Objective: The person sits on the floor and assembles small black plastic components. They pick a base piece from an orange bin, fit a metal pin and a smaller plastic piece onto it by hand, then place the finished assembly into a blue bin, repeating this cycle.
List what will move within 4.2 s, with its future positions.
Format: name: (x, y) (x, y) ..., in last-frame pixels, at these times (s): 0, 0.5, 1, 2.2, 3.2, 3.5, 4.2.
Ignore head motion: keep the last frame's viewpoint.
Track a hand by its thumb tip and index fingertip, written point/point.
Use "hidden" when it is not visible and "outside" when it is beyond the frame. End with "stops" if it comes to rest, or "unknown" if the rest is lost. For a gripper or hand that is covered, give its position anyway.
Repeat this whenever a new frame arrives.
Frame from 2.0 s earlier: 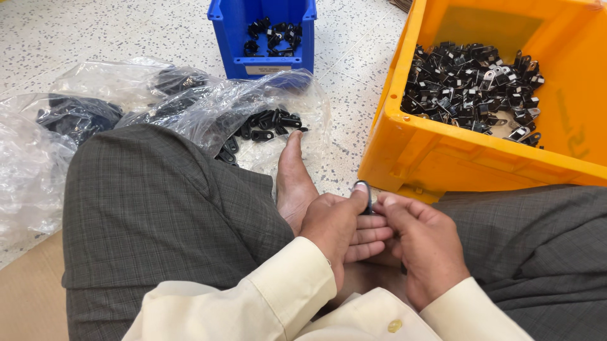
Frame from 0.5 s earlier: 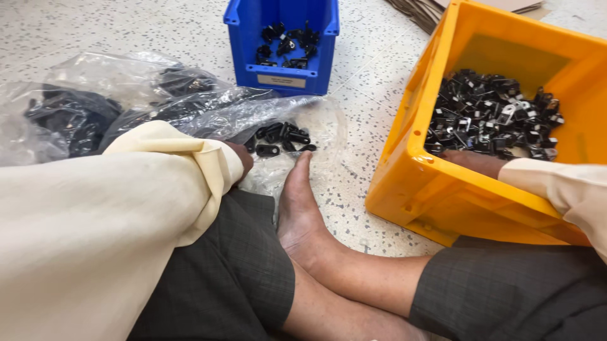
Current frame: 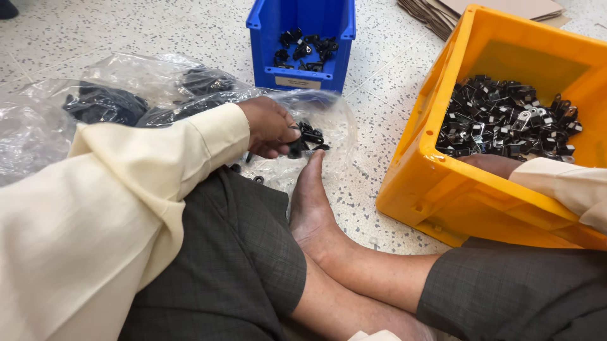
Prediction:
black oblong plastic cover: (297, 144) (362, 175) (400, 186) (419, 247) (412, 270) (410, 266) (405, 257)
metal tab with black block and pin: hidden (498, 159) (563, 140) (441, 236) (422, 259) (421, 249) (412, 259)
left hand: (299, 134)/(296, 135) (357, 160)/(355, 160) (386, 185)/(384, 179) (414, 234)/(405, 225) (405, 237)/(405, 237) (408, 258)/(410, 242) (397, 275)/(396, 250)
right hand: (307, 162)/(268, 159) (487, 161)/(489, 154) (591, 146)/(557, 138) (450, 247)/(453, 234) (420, 274)/(429, 245) (420, 257)/(420, 243) (429, 251)/(419, 247)

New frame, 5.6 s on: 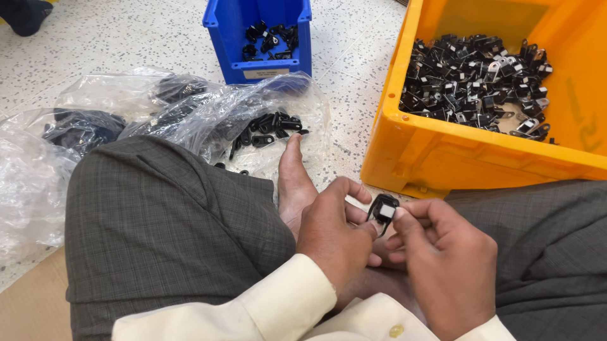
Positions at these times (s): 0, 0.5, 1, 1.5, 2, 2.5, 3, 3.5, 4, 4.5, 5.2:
metal tab with black block and pin: (385, 212) (388, 208) (368, 202) (371, 205) (386, 207) (382, 207) (383, 209) (380, 209) (372, 208) (373, 204) hidden
left hand: (373, 227)/(366, 204) (382, 229)/(383, 194) (379, 220)/(362, 194) (387, 209)/(358, 200) (383, 206)/(381, 203) (368, 201)/(371, 208) (370, 206)/(367, 205) (367, 206)/(367, 208) (358, 201)/(364, 213) (367, 215)/(364, 204) (256, 163)/(251, 157)
right hand: (403, 216)/(399, 218) (401, 219)/(393, 222) (390, 219)/(381, 220) (403, 211)/(396, 213) (405, 209)/(395, 213) (404, 214)/(391, 220) (392, 221)/(388, 220) (379, 221)/(375, 226) (388, 216)/(379, 219) (395, 207)/(388, 210) (427, 76)/(426, 78)

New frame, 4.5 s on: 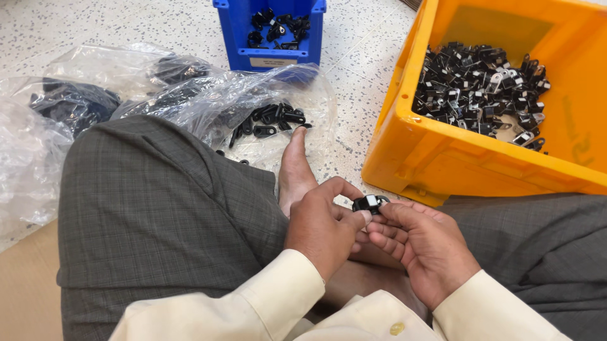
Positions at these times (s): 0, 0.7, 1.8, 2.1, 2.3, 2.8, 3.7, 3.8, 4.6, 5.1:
black oblong plastic cover: hidden hidden (336, 117) (377, 148) (385, 174) (374, 225) (379, 240) (379, 241) (374, 236) (374, 230)
metal tab with black block and pin: hidden hidden hidden (503, 92) (554, 100) (417, 224) (392, 234) (392, 235) (381, 240) (380, 233)
left hand: (367, 214)/(364, 203) (253, 153)/(248, 147) (329, 105)/(333, 112) (362, 149)/(363, 140) (378, 184)/(376, 163) (368, 227)/(370, 217) (371, 227)/(366, 228) (371, 229)/(366, 228) (367, 231)/(367, 230) (370, 241)/(382, 215)
right hand: (392, 208)/(384, 211) (434, 81)/(431, 83) (350, 146)/(350, 134) (510, 91)/(496, 80) (535, 93)/(511, 99) (432, 224)/(425, 216) (389, 234)/(399, 225) (387, 235)/(392, 225) (377, 244)/(382, 233) (389, 227)/(384, 226)

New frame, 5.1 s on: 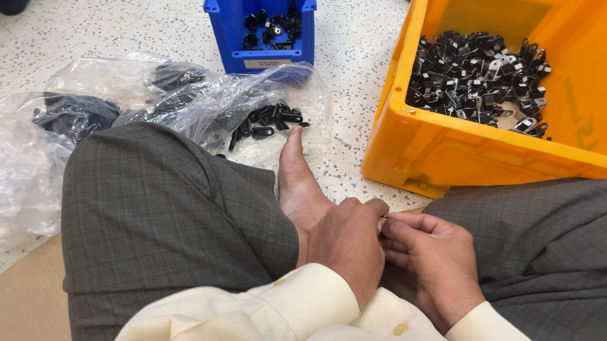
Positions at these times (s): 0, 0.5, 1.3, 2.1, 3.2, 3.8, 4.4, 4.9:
black oblong plastic cover: (377, 226) (376, 220) (375, 224) (366, 219) (364, 222) (342, 220) (358, 225) (355, 218)
metal tab with black block and pin: (383, 229) (381, 222) (377, 218) (368, 215) (366, 219) (344, 217) (362, 221) (354, 215)
left hand: (372, 237)/(384, 210) (367, 236)/(366, 215) (377, 238)/(370, 214) (372, 234)/(363, 217) (362, 235)/(363, 215) (347, 231)/(346, 200) (357, 236)/(355, 209) (357, 228)/(351, 203)
right hand: (391, 222)/(387, 221) (395, 218)/(393, 217) (397, 216)/(391, 224) (388, 221)/(379, 228) (384, 227)/(374, 231) (360, 230)/(358, 225) (375, 234)/(365, 235) (378, 227)/(367, 234)

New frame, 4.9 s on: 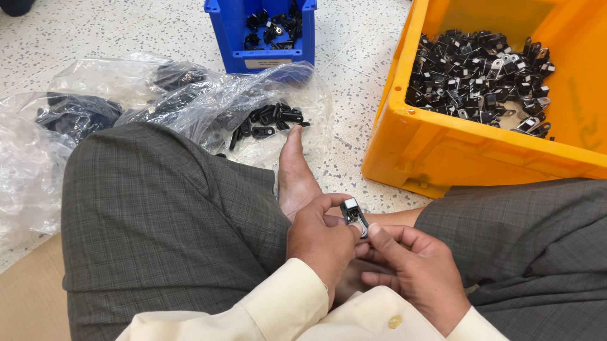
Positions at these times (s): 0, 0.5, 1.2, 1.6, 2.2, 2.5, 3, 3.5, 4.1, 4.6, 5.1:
black oblong plastic cover: (355, 218) (359, 230) (368, 217) (371, 216) (376, 209) (363, 217) (377, 216) (363, 209) (351, 196) hidden hidden
metal tab with black block and pin: (354, 214) (361, 231) (367, 219) (373, 218) (375, 210) (367, 218) (380, 209) (367, 205) (349, 194) hidden hidden
left hand: (356, 227)/(351, 202) (359, 223)/(355, 211) (376, 218)/(364, 208) (375, 218)/(359, 213) (368, 213)/(355, 218) (373, 225)/(351, 218) (374, 230)/(367, 195) (359, 222)/(353, 203) (334, 210)/(327, 172) (261, 157)/(261, 146) (280, 124)/(276, 126)
right hand: (378, 227)/(367, 233) (377, 225)/(370, 233) (390, 209)/(395, 206) (385, 223)/(378, 226) (386, 221)/(372, 227) (377, 228)/(367, 232) (405, 212)/(396, 214) (391, 210)/(383, 209) (360, 176)/(356, 176) (278, 117)/(244, 126) (305, 122)/(267, 139)

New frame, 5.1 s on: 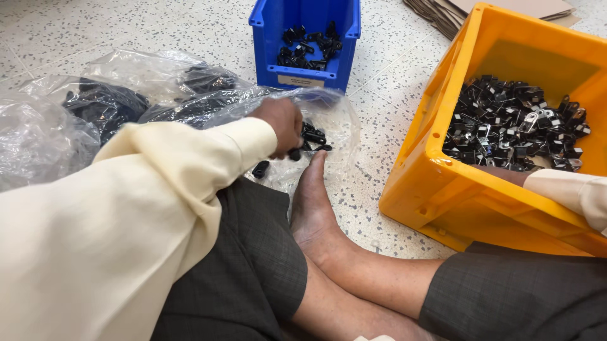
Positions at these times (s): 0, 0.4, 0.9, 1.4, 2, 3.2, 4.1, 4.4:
black oblong plastic cover: (294, 152) (357, 139) (394, 248) (388, 271) (395, 274) (397, 249) (379, 252) (390, 267)
metal tab with black block and pin: hidden hidden (532, 174) (438, 268) (410, 265) (407, 251) (386, 249) (392, 259)
left hand: (300, 142)/(295, 143) (347, 127)/(349, 128) (391, 239)/(386, 234) (384, 275)/(381, 254) (387, 255)/(384, 258) (396, 260)/(397, 239) (376, 262)/(373, 232) (387, 274)/(389, 247)
right hand: (330, 150)/(286, 157) (301, 162)/(280, 153) (566, 179)/(535, 170) (453, 276)/(445, 263) (407, 276)/(419, 259) (414, 263)/(414, 252) (409, 259)/(401, 262) (405, 269)/(398, 273)

